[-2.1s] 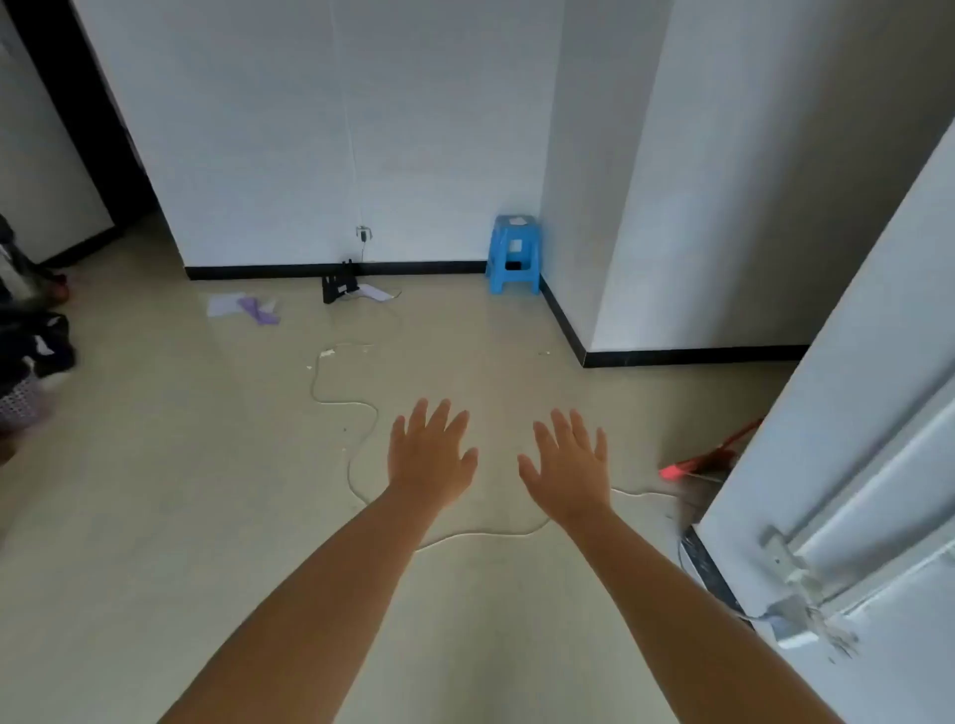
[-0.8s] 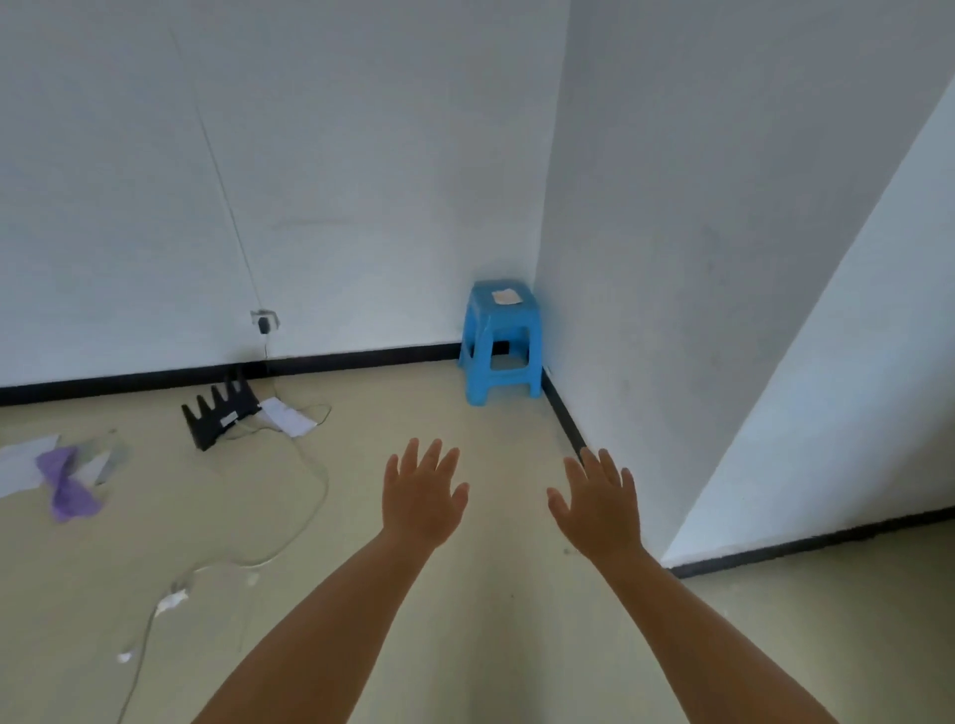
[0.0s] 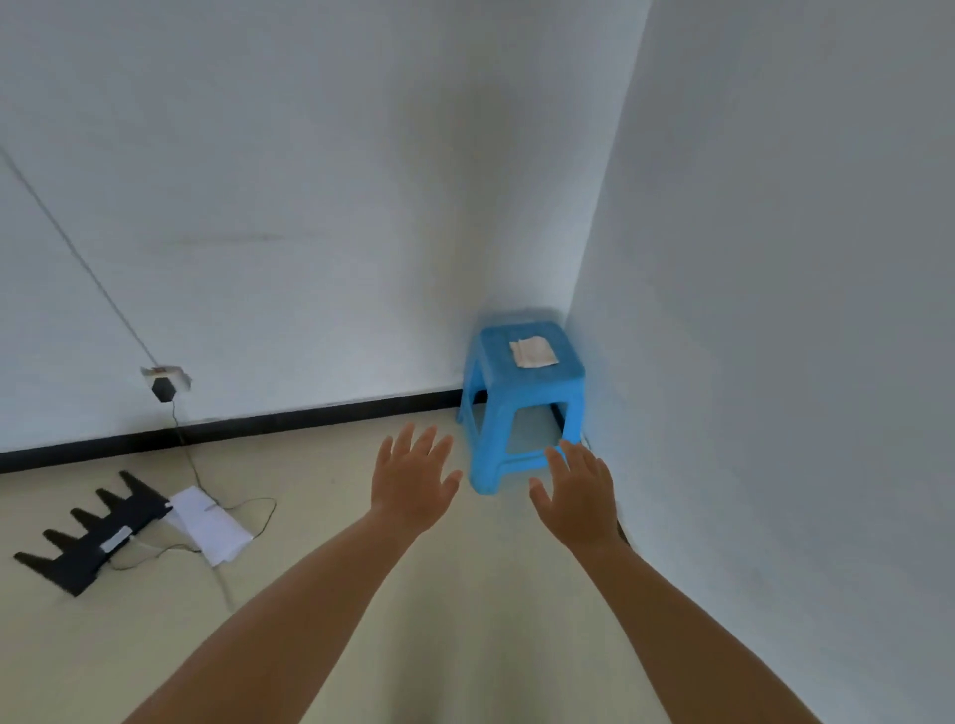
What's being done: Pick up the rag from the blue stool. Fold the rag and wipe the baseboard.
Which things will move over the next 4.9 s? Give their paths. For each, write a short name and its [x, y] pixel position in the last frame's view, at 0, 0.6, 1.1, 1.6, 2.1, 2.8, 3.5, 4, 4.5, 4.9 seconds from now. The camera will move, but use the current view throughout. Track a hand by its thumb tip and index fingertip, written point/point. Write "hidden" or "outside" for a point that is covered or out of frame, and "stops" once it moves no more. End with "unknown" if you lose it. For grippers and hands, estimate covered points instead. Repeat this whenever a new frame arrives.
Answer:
white cloth rag: [534, 352] [534, 352] [534, 352] [527, 354] [533, 338] [636, 369] outside hidden hidden hidden
left hand: [458, 464]/[447, 425] [506, 313]/[501, 300] [512, 342]/[511, 338] [515, 357]/[519, 353] [524, 327]/[521, 333] [597, 324]/[614, 328] outside unknown
right hand: [535, 514]/[551, 478] [550, 351]/[563, 332] [531, 363]/[544, 354] [532, 380]/[533, 366] [545, 350]/[543, 341] [608, 374]/[625, 378] outside unknown

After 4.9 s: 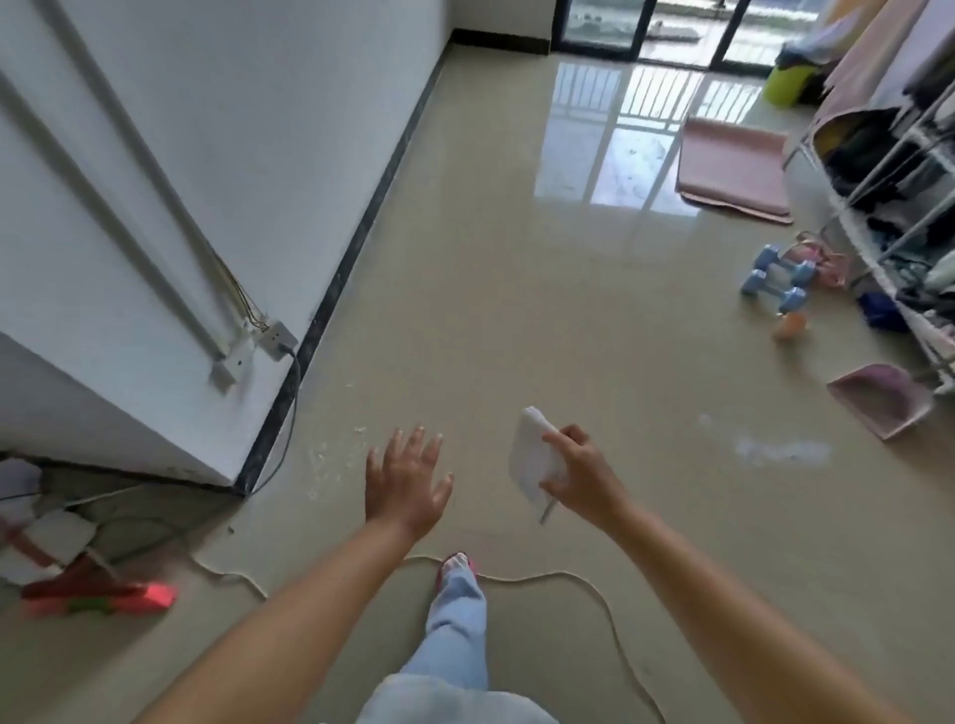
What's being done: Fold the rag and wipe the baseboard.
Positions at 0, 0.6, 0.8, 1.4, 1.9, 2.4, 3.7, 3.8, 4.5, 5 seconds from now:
white cloth rag: [533, 460] [473, 196] [415, 191] [350, 296] [349, 368] [342, 376] [366, 389] [369, 388] [370, 396] [355, 395]
left hand: [448, 471]/[437, 428] [407, 239]/[387, 226] [370, 230]/[346, 224] [329, 323]/[310, 330] [348, 383]/[332, 380] [337, 387]/[339, 391] [368, 391]/[374, 399] [368, 389]/[375, 398] [374, 410]/[359, 407] [364, 411]/[354, 408]
right hand: [549, 481]/[543, 436] [477, 214]/[463, 199] [428, 202]/[408, 192] [361, 302]/[344, 301] [360, 368]/[349, 374] [343, 372]/[333, 370] [380, 377]/[374, 380] [384, 377]/[378, 381] [365, 391]/[361, 393] [368, 388]/[360, 385]

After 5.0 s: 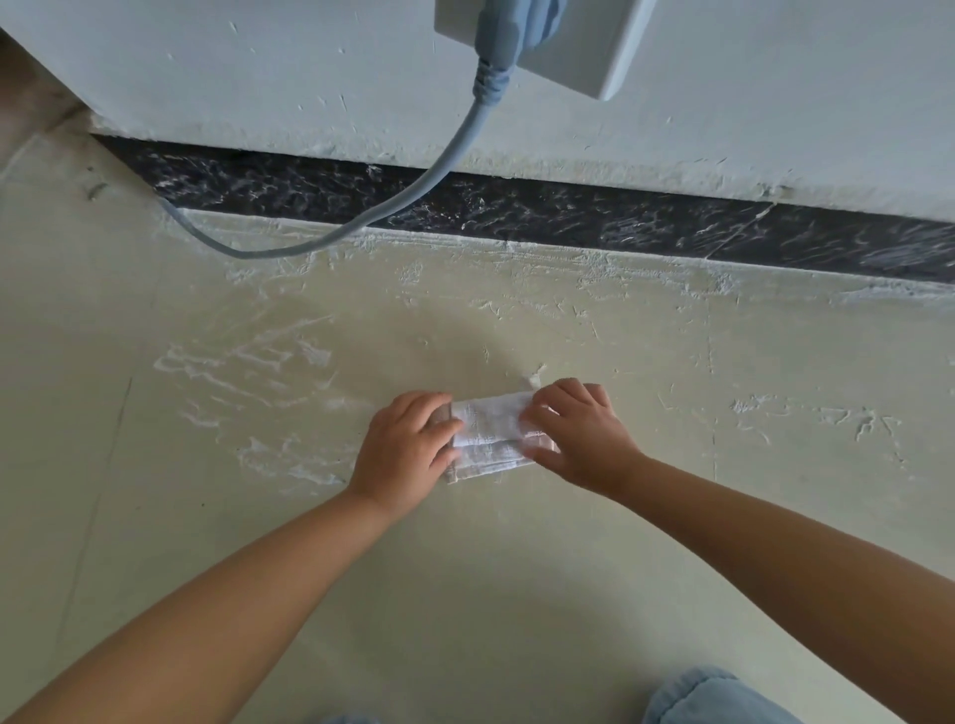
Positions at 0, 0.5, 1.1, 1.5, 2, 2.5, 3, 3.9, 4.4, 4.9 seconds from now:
white cloth rag: [489, 434] [501, 443] [511, 446] [489, 431] [389, 384] [227, 279] [140, 205] [142, 189] [212, 198] [196, 189]
left hand: [445, 470]/[448, 439] [457, 481]/[457, 473] [487, 438]/[512, 389] [459, 430]/[485, 412] [363, 405]/[388, 356] [201, 297]/[213, 245] [145, 231]/[124, 184] [179, 226]/[136, 172] [216, 224]/[185, 157] [224, 221]/[161, 142]
right hand: [532, 468]/[537, 439] [548, 467]/[555, 447] [538, 454]/[537, 428] [559, 436]/[543, 424] [509, 409]/[491, 371] [449, 359]/[434, 315] [429, 347]/[419, 305] [412, 334]/[408, 294] [439, 386]/[428, 344] [405, 357]/[411, 305]

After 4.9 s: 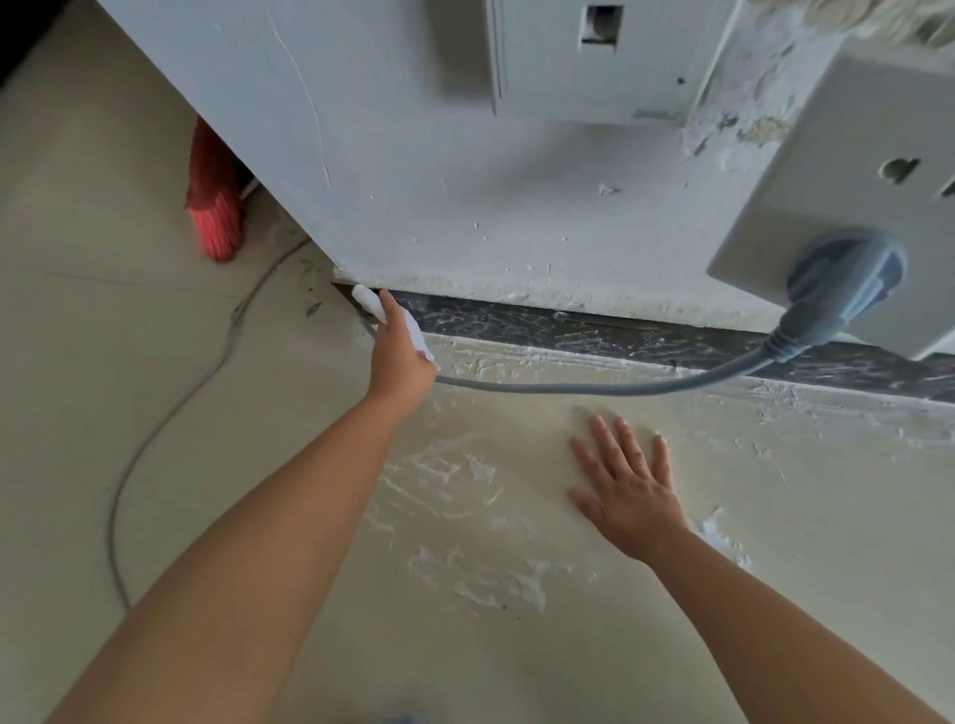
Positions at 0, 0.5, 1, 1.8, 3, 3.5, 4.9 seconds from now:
white cloth rag: [400, 322] [411, 324] [392, 321] [480, 343] [461, 351] [445, 341] [512, 337]
left hand: [417, 349]/[379, 287] [437, 353]/[387, 290] [413, 328]/[369, 288] [478, 358]/[453, 297] [452, 367]/[422, 320] [442, 332]/[429, 324] [506, 364]/[497, 291]
right hand: [566, 482]/[573, 427] [560, 486]/[583, 427] [579, 498]/[568, 431] [566, 465]/[581, 474] [575, 469]/[587, 468] [572, 481]/[585, 469] [575, 493]/[581, 435]

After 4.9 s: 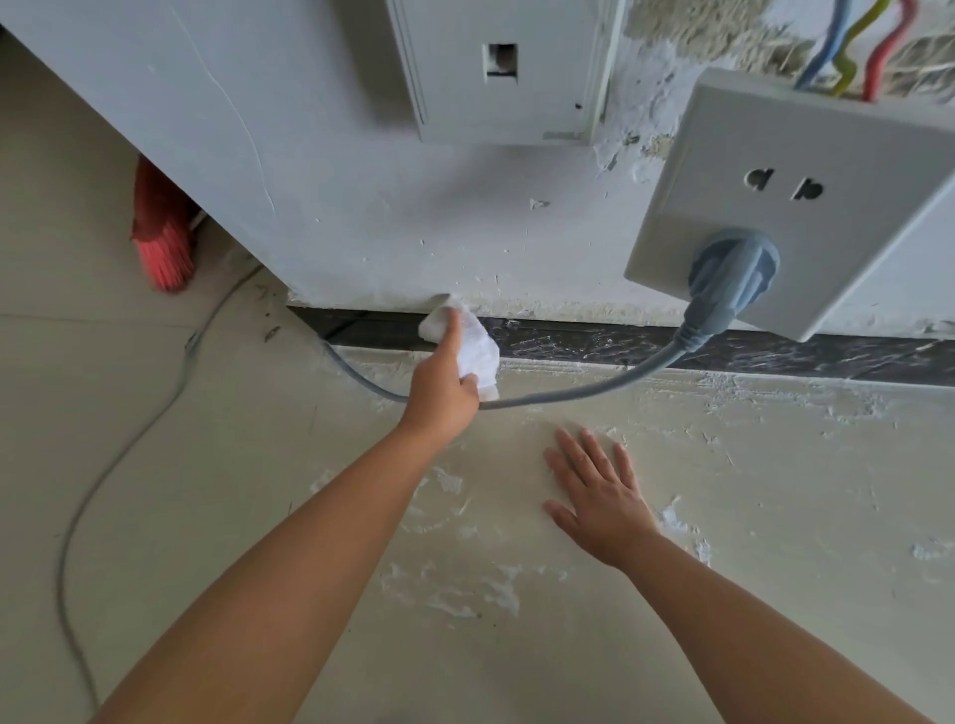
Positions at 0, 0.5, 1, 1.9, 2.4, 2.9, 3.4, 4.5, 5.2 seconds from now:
white cloth rag: [469, 348] [394, 423] [442, 346] [506, 376] [512, 351] [526, 351] [502, 350] [507, 362] [465, 359]
left hand: [465, 374]/[451, 305] [398, 458]/[379, 393] [445, 350]/[408, 333] [502, 377]/[464, 343] [513, 365]/[480, 303] [526, 372]/[508, 306] [505, 371]/[485, 306] [505, 363]/[481, 352] [459, 356]/[440, 348]

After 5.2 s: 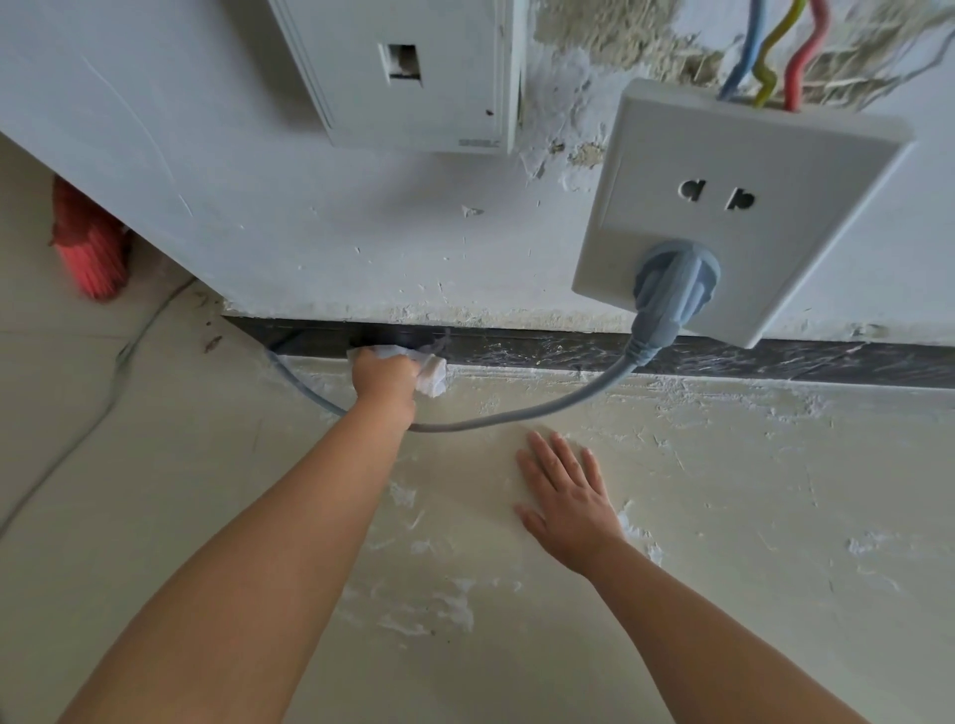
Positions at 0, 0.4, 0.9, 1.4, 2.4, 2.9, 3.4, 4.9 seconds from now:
white cloth rag: [416, 367] [390, 358] [419, 512] [510, 529] [473, 375] [571, 367] [508, 359] [635, 366]
left hand: [409, 364]/[391, 356] [400, 374]/[378, 329] [431, 522]/[393, 482] [521, 559]/[487, 508] [487, 391]/[438, 354] [573, 396]/[541, 332] [519, 374]/[479, 325] [639, 396]/[616, 331]
right hand: [513, 497]/[516, 438] [521, 501]/[520, 441] [600, 525]/[566, 467] [618, 524]/[584, 466] [670, 558]/[646, 505] [670, 530]/[658, 512] [676, 548]/[652, 507] [670, 524]/[656, 511]

